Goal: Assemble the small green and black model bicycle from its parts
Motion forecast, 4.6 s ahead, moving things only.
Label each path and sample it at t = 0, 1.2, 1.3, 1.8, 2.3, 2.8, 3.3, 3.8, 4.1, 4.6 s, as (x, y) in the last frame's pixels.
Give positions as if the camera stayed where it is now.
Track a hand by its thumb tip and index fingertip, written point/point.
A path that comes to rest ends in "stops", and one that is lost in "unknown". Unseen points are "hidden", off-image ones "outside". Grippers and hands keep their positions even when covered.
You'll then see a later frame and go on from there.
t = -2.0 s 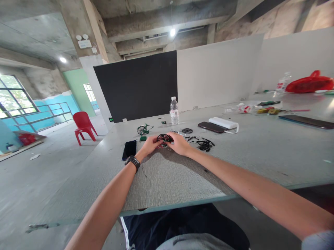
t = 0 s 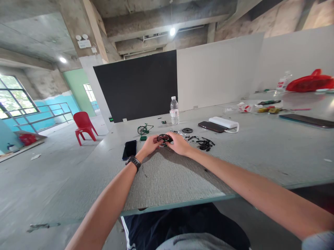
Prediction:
right hand: (166, 142)/(165, 139) (168, 140)/(166, 134) (169, 140)/(166, 134) (169, 138)/(165, 132) (166, 138)/(165, 127) (167, 137)/(165, 129) (167, 138)/(166, 134) (167, 139)/(166, 137) stops

